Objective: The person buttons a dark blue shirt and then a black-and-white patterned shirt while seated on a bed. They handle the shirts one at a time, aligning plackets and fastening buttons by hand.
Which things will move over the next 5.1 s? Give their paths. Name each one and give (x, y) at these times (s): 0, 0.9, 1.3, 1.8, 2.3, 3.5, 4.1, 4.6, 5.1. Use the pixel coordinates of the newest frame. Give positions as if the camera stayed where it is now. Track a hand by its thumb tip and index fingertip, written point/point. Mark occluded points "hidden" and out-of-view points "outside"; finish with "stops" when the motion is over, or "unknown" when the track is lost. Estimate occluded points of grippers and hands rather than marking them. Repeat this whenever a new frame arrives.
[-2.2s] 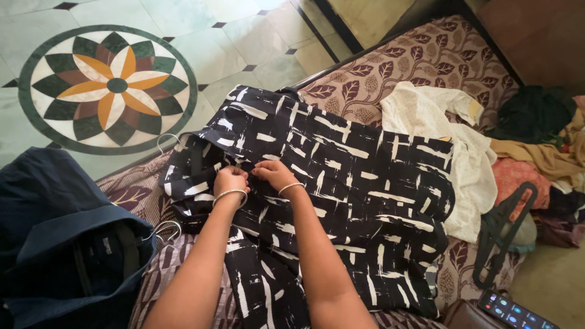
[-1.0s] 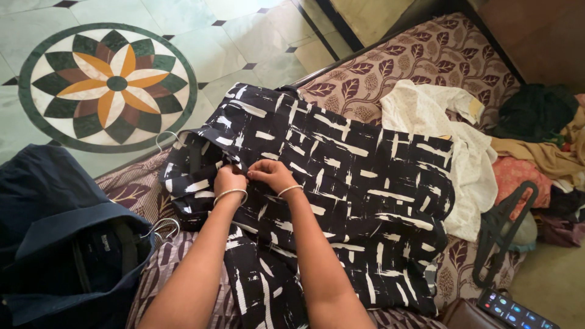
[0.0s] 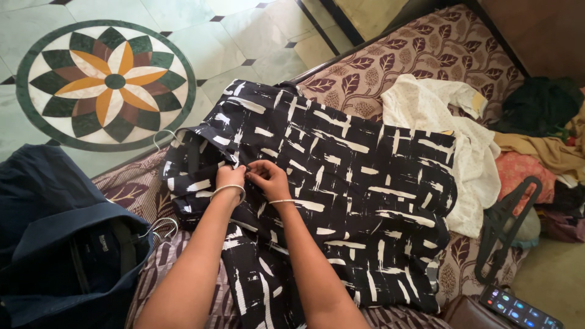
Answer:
right hand: (249, 175)/(250, 168) (251, 175)/(253, 168) (250, 174)/(258, 161) (257, 170)/(255, 164) (254, 169)/(258, 164) (254, 167)/(255, 163) (258, 160)/(258, 160) (251, 159)/(253, 157) (254, 165)/(254, 160)

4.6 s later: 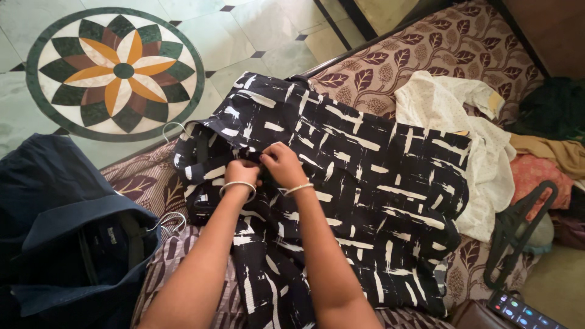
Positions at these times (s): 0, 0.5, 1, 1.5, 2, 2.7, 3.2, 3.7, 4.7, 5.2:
left hand: (259, 167)/(259, 167) (262, 165)/(258, 167) (263, 156)/(263, 159) (261, 155)/(262, 159) (260, 155)/(261, 157) (256, 158)/(257, 158) (263, 151)/(260, 159) (253, 154)/(253, 159) (262, 149)/(256, 149) (261, 150)/(257, 153)

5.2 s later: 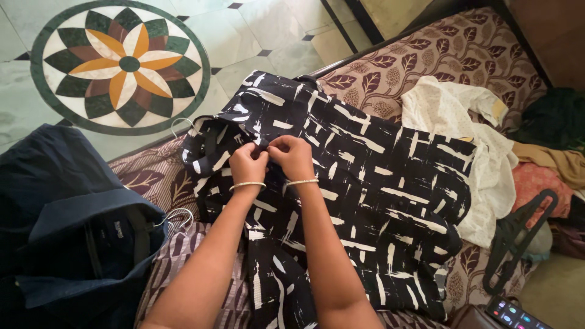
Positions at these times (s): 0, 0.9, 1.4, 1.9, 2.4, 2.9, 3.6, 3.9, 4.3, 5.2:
black-and-white patterned shirt: (329, 190) (329, 190) (328, 191) (328, 192) (327, 190) (326, 191) (325, 190) (328, 189) (320, 202) (319, 206)
left hand: (266, 150)/(262, 152) (268, 148)/(261, 149) (265, 146)/(265, 151) (268, 145)/(268, 153) (262, 149)/(260, 153) (265, 151)/(263, 155) (262, 154)/(261, 159) (252, 151)/(236, 147) (245, 152)/(220, 149) (248, 150)/(251, 147)
right hand: (271, 149)/(272, 146) (272, 144)/(284, 135) (271, 147)/(286, 136) (270, 150)/(280, 142) (270, 155)/(272, 149) (276, 155)/(272, 156) (273, 158)/(272, 155) (313, 162)/(318, 151) (411, 218)/(422, 209) (341, 199)/(333, 196)

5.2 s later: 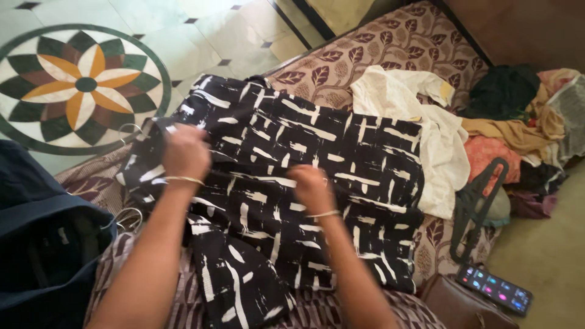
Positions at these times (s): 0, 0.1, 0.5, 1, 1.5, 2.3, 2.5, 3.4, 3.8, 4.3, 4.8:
left hand: (201, 141)/(203, 138) (230, 162)/(230, 155) (237, 168)/(231, 162) (250, 165)/(250, 167) (248, 160)/(250, 159) (252, 168)/(248, 166) (249, 167)/(248, 166) (248, 167)/(249, 166) (246, 168)/(248, 168) (249, 171)/(248, 168) (248, 172)/(248, 168)
right hand: (297, 175)/(289, 173) (263, 174)/(263, 162) (253, 187)/(257, 183) (252, 196)/(253, 192) (250, 180)/(255, 176) (256, 176)/(256, 177) (255, 177)/(256, 178) (253, 173)/(254, 170) (253, 173)/(253, 172) (258, 169)/(260, 172) (256, 173)/(264, 173)

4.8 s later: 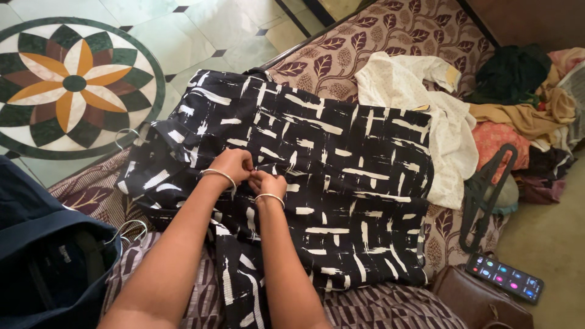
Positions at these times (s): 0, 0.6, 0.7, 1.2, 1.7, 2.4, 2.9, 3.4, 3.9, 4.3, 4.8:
black-and-white patterned shirt: (278, 180) (281, 178) (279, 178) (280, 178) (281, 177) (279, 175) (280, 178) (278, 178) (278, 177) (274, 183) (274, 191)
left hand: (249, 172)/(248, 168) (251, 166)/(251, 166) (252, 164)/(252, 166) (251, 165)/(250, 169) (254, 166)/(252, 164) (254, 163)/(249, 162) (254, 162)/(252, 162) (254, 165)/(253, 165) (255, 161)/(252, 163) (246, 178)/(236, 160) (210, 213)/(193, 156)
right hand: (256, 172)/(265, 171) (258, 170)/(276, 170) (258, 171)/(276, 171) (256, 172)/(274, 173) (260, 168)/(274, 166) (253, 166)/(255, 169) (258, 169)/(256, 169) (259, 173)/(255, 172) (258, 172)/(256, 173) (318, 196)/(321, 190) (401, 257)/(411, 247)

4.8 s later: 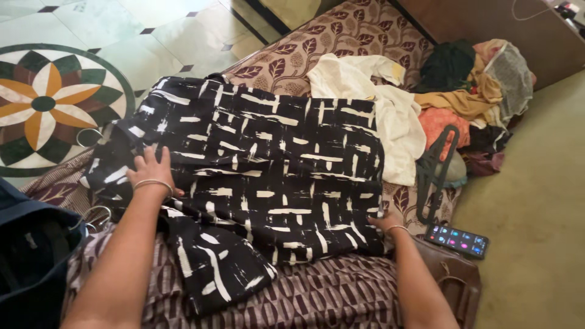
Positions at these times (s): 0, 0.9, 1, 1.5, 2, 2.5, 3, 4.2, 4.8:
black-and-white patterned shirt: (242, 174) (240, 167) (243, 164) (242, 164) (241, 162) (241, 159) (237, 166) (243, 164) (242, 167)
left hand: (184, 196)/(163, 145) (244, 172)/(241, 162) (243, 167)/(245, 158) (244, 161)/(245, 161) (242, 152)/(240, 151) (246, 159)/(247, 157) (238, 163)/(242, 158) (258, 159)/(256, 157) (255, 162)/(254, 166)
right hand: (365, 223)/(374, 214) (264, 183)/(264, 168) (264, 182)/(263, 171) (286, 170)/(287, 169) (293, 162)/(291, 153) (398, 152)/(393, 139) (332, 167)/(333, 165) (260, 176)/(262, 175) (259, 172)/(257, 174)

